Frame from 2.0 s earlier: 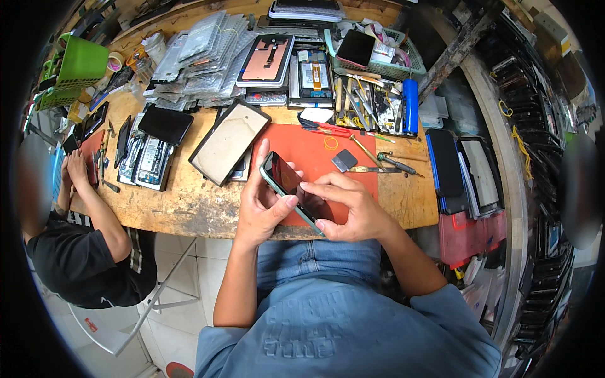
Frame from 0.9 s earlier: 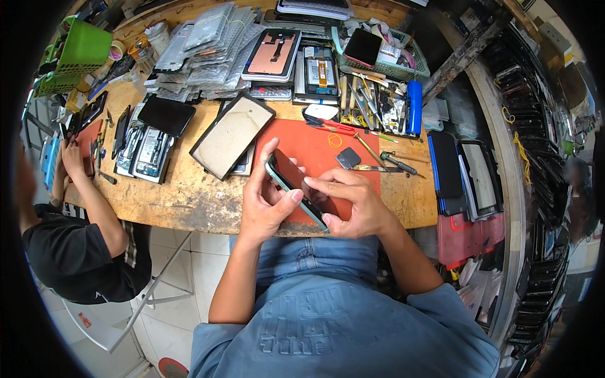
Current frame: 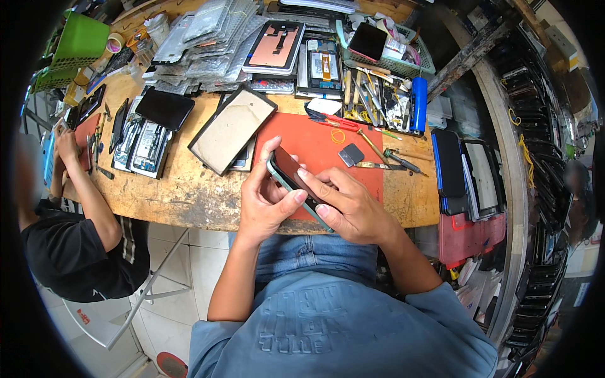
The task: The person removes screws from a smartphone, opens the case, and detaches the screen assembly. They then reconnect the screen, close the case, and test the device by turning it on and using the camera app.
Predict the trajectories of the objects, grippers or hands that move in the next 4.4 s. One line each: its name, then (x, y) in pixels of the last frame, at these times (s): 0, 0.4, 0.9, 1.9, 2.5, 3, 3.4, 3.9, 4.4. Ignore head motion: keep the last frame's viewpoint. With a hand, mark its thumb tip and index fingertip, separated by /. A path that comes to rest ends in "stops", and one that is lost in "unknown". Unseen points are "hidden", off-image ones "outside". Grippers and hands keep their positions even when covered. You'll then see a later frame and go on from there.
small black square pad: (352, 155) (352, 155) (352, 155) (352, 155) (350, 149) (339, 152) (333, 153) (331, 153) (353, 122)
left hand: (305, 194)/(276, 138) (305, 191)/(279, 138) (305, 189)/(277, 138) (291, 187)/(265, 136) (296, 166)/(291, 147) (274, 220)/(262, 171) (275, 221)/(261, 178) (276, 222)/(261, 180) (279, 219)/(265, 171)
right hand: (317, 210)/(302, 173) (317, 208)/(302, 170) (318, 207)/(304, 170) (320, 220)/(315, 181) (354, 156)/(365, 148) (338, 157)/(340, 150) (335, 159)/(340, 153) (335, 153)/(336, 149) (365, 140)/(372, 125)

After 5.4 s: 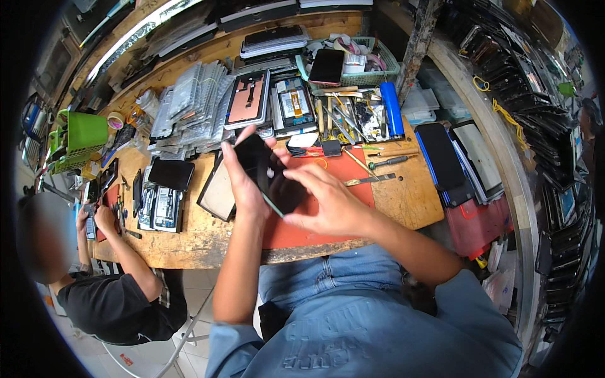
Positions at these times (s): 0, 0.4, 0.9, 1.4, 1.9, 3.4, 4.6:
mint green smartphone: (268, 175) (275, 148) (275, 154) (269, 148) (265, 148) (263, 153) (268, 151)
left hand: (219, 147)/(253, 127) (226, 124)/(257, 105) (222, 135)/(259, 114) (213, 140)/(256, 113) (202, 150)/(243, 112) (195, 154)/(237, 110) (215, 140)/(260, 114)
right hand: (288, 221)/(288, 174) (290, 187)/(284, 137) (296, 192)/(291, 146) (319, 144)/(300, 144) (312, 160)/(301, 138) (307, 170)/(300, 144) (308, 167)/(302, 134)

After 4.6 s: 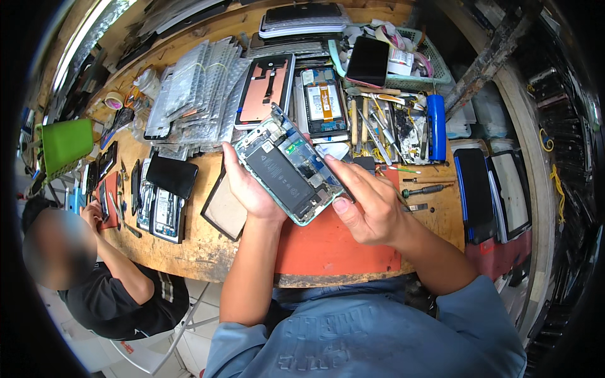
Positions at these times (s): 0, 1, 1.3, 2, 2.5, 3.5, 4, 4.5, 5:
left hand: (221, 145)/(279, 118) (219, 149)/(274, 111) (220, 147)/(278, 115) (220, 143)/(273, 114) (219, 144)/(271, 115) (204, 162)/(257, 111) (218, 145)/(270, 114) (218, 144)/(269, 115) (229, 142)/(277, 123)
right hand: (336, 199)/(333, 156) (335, 200)/(333, 153) (336, 203)/(333, 154) (338, 193)/(332, 161) (340, 194)/(334, 159) (334, 191)/(327, 158) (341, 195)/(330, 164) (337, 191)/(328, 166) (336, 184)/(328, 180)

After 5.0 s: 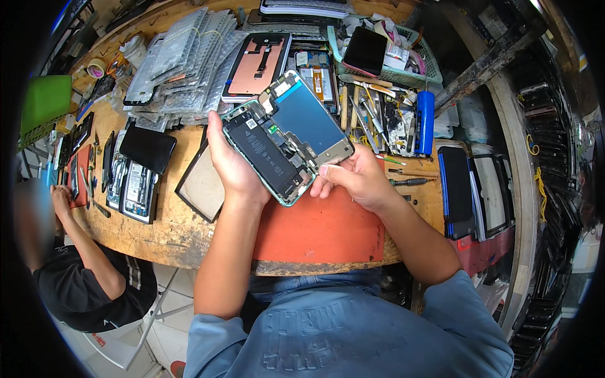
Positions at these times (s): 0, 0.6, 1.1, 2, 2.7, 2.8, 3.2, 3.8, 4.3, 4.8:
left hand: (214, 114)/(267, 98) (202, 119)/(249, 96) (204, 118)/(256, 94) (199, 125)/(253, 89) (255, 114)/(261, 90) (261, 125)/(261, 88) (264, 140)/(261, 85) (267, 145)/(257, 86) (278, 148)/(257, 91) (273, 147)/(257, 90)
right hand: (322, 168)/(313, 163) (326, 164)/(318, 164) (324, 165)/(315, 162) (329, 157)/(320, 155) (326, 154)/(320, 159) (325, 154)/(319, 160) (325, 155)/(318, 156) stops

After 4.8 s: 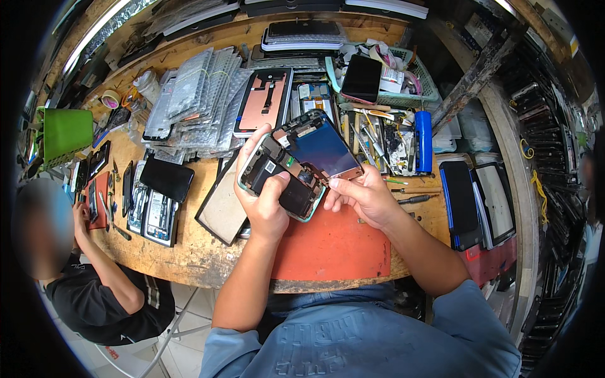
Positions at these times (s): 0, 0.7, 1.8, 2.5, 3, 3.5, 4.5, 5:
mint green smartphone: (296, 166) (291, 166) (315, 236) (316, 238) (315, 237) (316, 236) (316, 238) (315, 245)
left hand: (282, 178)/(265, 126) (260, 153)/(258, 121) (261, 238)/(260, 210) (267, 225)/(263, 219) (278, 219)/(271, 221) (270, 224)/(262, 226) (276, 217)/(269, 219) (207, 199)/(200, 202)
right hand: (332, 180)/(326, 180) (328, 183)/(324, 184) (329, 207)/(313, 206) (318, 206)/(308, 208) (317, 204)/(304, 201) (318, 205)/(303, 203) (319, 207)/(303, 204) (320, 223)/(301, 211)

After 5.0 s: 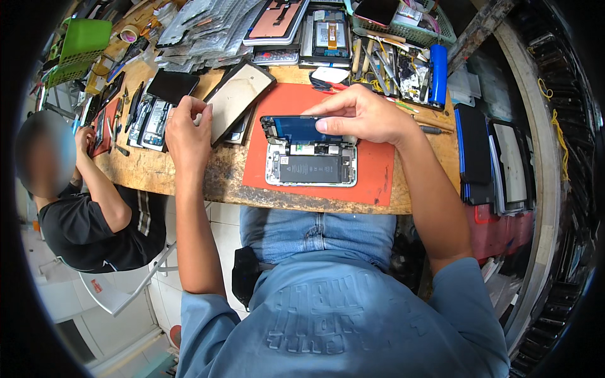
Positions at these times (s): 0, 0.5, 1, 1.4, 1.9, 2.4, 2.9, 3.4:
mint green smartphone: (311, 157) (310, 164) (303, 165) (303, 166) (302, 168) (286, 131) (276, 140) (279, 142)
left hand: (209, 106)/(201, 109) (213, 108)/(208, 106) (214, 112)/(209, 111) (212, 114)/(209, 112) (284, 198)/(271, 121) (289, 124)/(261, 88) (262, 133)/(254, 107) (276, 131)/(247, 104)
right hand: (318, 130)/(301, 119) (329, 176)/(298, 144) (327, 190)/(289, 140) (328, 190)/(289, 140) (332, 188)/(296, 137) (297, 162)/(284, 112) (300, 144)/(275, 123) (293, 150)/(273, 127)

